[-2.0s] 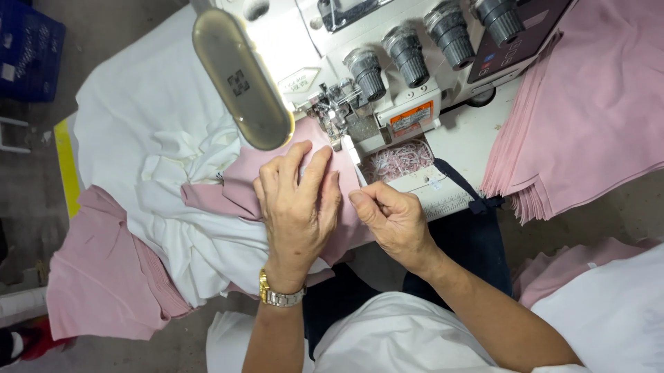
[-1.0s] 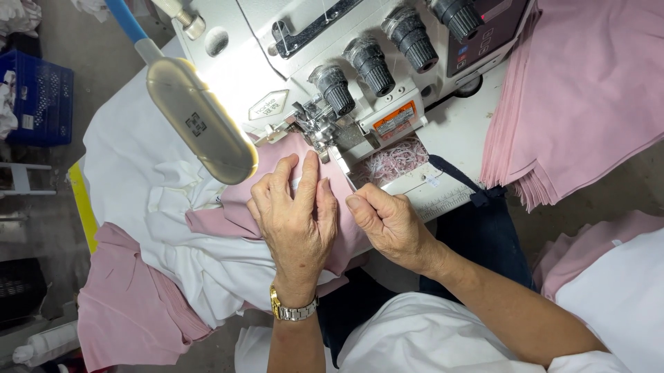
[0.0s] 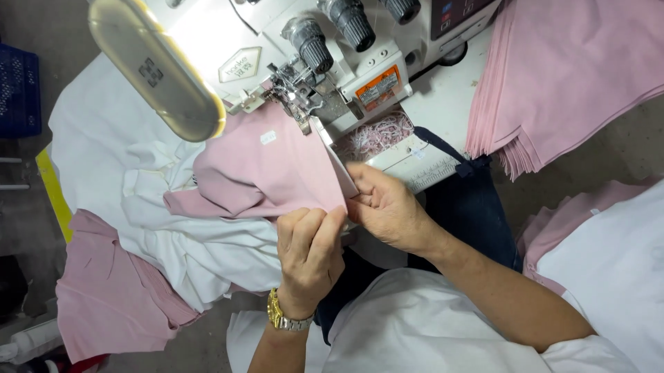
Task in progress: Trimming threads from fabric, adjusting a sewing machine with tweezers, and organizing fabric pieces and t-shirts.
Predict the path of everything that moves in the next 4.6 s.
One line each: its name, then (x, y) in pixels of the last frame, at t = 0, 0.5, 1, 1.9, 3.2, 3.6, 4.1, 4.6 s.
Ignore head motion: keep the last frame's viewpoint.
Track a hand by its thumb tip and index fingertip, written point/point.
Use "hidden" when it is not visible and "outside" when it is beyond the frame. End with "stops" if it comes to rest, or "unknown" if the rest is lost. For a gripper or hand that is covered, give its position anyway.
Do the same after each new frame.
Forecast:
white printed t-shirt with pink sleeves: (244, 192) (249, 193) (251, 190) (255, 197) (203, 176) (185, 166) (186, 196) (273, 223)
left hand: (339, 218)/(344, 205) (353, 222)/(358, 198) (363, 222)/(373, 221) (366, 219)/(375, 216) (299, 163)/(307, 139) (265, 149)/(278, 116) (243, 204)/(240, 185) (265, 196)/(267, 178)
right hand: (337, 206)/(338, 175) (354, 212)/(357, 210) (359, 217)/(362, 211) (368, 220)/(363, 221) (327, 151)/(342, 172) (321, 126)/(354, 154) (312, 154)/(320, 182) (397, 119)/(384, 134)

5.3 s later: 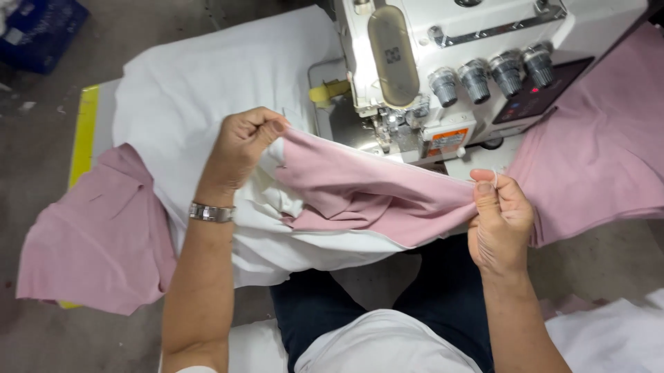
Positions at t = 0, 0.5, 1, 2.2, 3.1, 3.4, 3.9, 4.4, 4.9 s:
white printed t-shirt with pink sleeves: (332, 202) (325, 203) (331, 210) (332, 201) (342, 207) (346, 206) (346, 239) (356, 222) (357, 213)
left hand: (284, 121)/(288, 131) (306, 128)/(310, 142) (333, 141)/(335, 146) (301, 120)/(297, 119) (342, 139)/(346, 150) (329, 135)/(332, 136) (345, 200)/(350, 191) (327, 128)/(326, 120) (322, 129)/(321, 123)
right hand: (483, 183)/(480, 175) (411, 179)/(397, 166) (352, 172)/(346, 174) (407, 197)/(404, 189) (410, 206)/(411, 203) (430, 206)/(432, 196) (380, 259)/(380, 258) (410, 169)/(412, 165) (423, 159)/(417, 152)

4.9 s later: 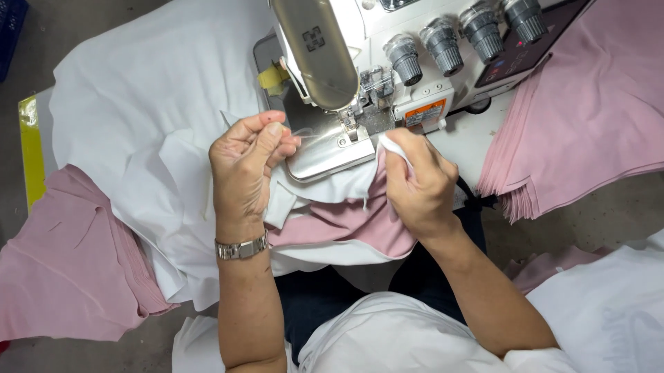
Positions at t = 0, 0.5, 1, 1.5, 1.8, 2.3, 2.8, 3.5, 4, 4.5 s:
white printed t-shirt with pink sleeves: (327, 216) (323, 217) (343, 219) (356, 240) (329, 229) (321, 216) (316, 214) (331, 235) (335, 226) (342, 216)
left hand: (274, 123)/(274, 114) (260, 110)/(260, 102) (312, 180)/(265, 146) (362, 215)/(358, 193) (316, 178)/(319, 173) (284, 129)/(296, 131) (279, 134)/(282, 141) (340, 167)/(347, 152) (342, 150)/(343, 148) (337, 143)/(344, 137)
right hand: (395, 143)/(387, 136) (383, 126)/(379, 126) (419, 159)/(414, 173) (407, 188)/(389, 193) (395, 197)/(388, 192) (385, 191)/(384, 187) (384, 196)/(382, 195) (354, 157)/(352, 168) (375, 140)/(374, 145) (372, 129)/(370, 128)

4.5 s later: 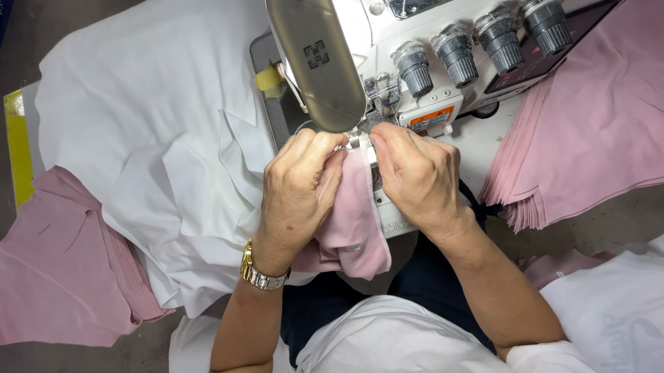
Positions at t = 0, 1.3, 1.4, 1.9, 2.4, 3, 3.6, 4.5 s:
white printed t-shirt with pink sleeves: (342, 228) (346, 217) (347, 218) (366, 230) (357, 217) (353, 207) (322, 199) (290, 165)
left hand: (338, 151)/(346, 145) (332, 139)/(349, 134) (331, 137)/(349, 133) (361, 168)/(357, 147) (339, 155)/(345, 131) (344, 131)/(355, 113) (330, 154)/(262, 100) (340, 159)/(342, 141)
right hand: (376, 135)/(373, 134) (369, 176)/(362, 184) (369, 176)/(361, 182) (365, 175)/(366, 187) (364, 176)/(358, 185) (367, 169)/(367, 189) (359, 190)/(356, 191) (368, 192)/(353, 176)

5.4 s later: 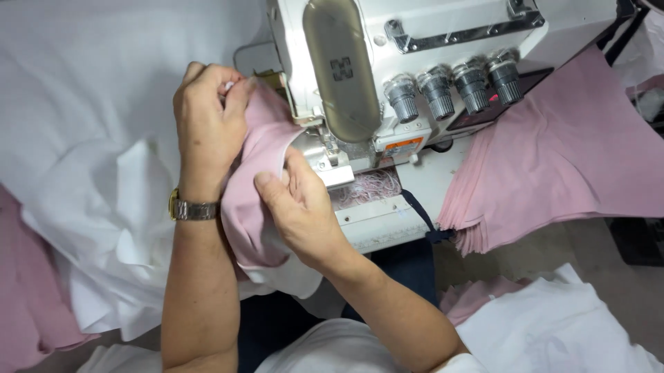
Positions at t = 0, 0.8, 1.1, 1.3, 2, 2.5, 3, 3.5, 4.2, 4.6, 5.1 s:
white printed t-shirt with pink sleeves: (244, 197) (269, 246) (266, 233) (267, 238) (281, 258) (255, 243) (259, 300) (193, 276) (175, 261) (187, 286) outside
left hand: (247, 81)/(243, 86) (358, 248)/(364, 243) (361, 230)/(363, 222) (348, 225)/(350, 222) (270, 170)/(276, 185) (134, 101)/(156, 132) (176, 238)/(187, 197) (124, 234)/(89, 227) (214, 294)/(220, 289) (167, 312)/(179, 306) unknown
right hand: (264, 175)/(278, 188) (353, 181)/(354, 202) (359, 158)/(367, 178) (374, 160)/(375, 180) (366, 226)/(359, 227) (361, 235)/(359, 235) (324, 262)/(320, 242) (262, 290)/(259, 277) (259, 282)/(254, 273) (284, 266)/(273, 253) (644, 341)/(551, 246)

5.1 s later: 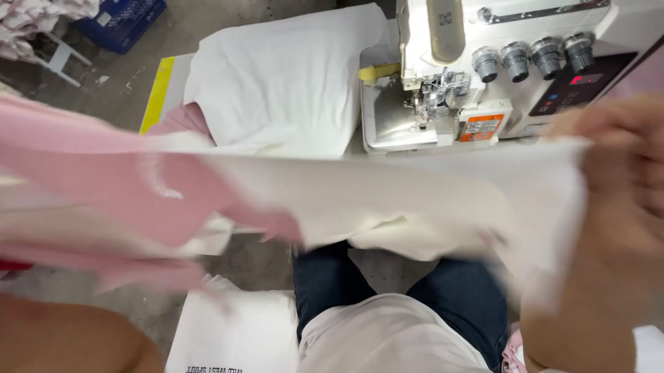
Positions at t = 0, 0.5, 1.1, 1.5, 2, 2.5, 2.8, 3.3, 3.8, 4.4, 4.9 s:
white printed t-shirt with pink sleeves: (290, 197) (301, 174) (266, 166) (253, 170) (297, 167) (290, 175) (300, 171) (307, 160) (305, 164) (299, 158) (296, 181)
right hand: (605, 124)/(573, 119) (383, 158)/(382, 146) (378, 169)/(378, 162) unknown

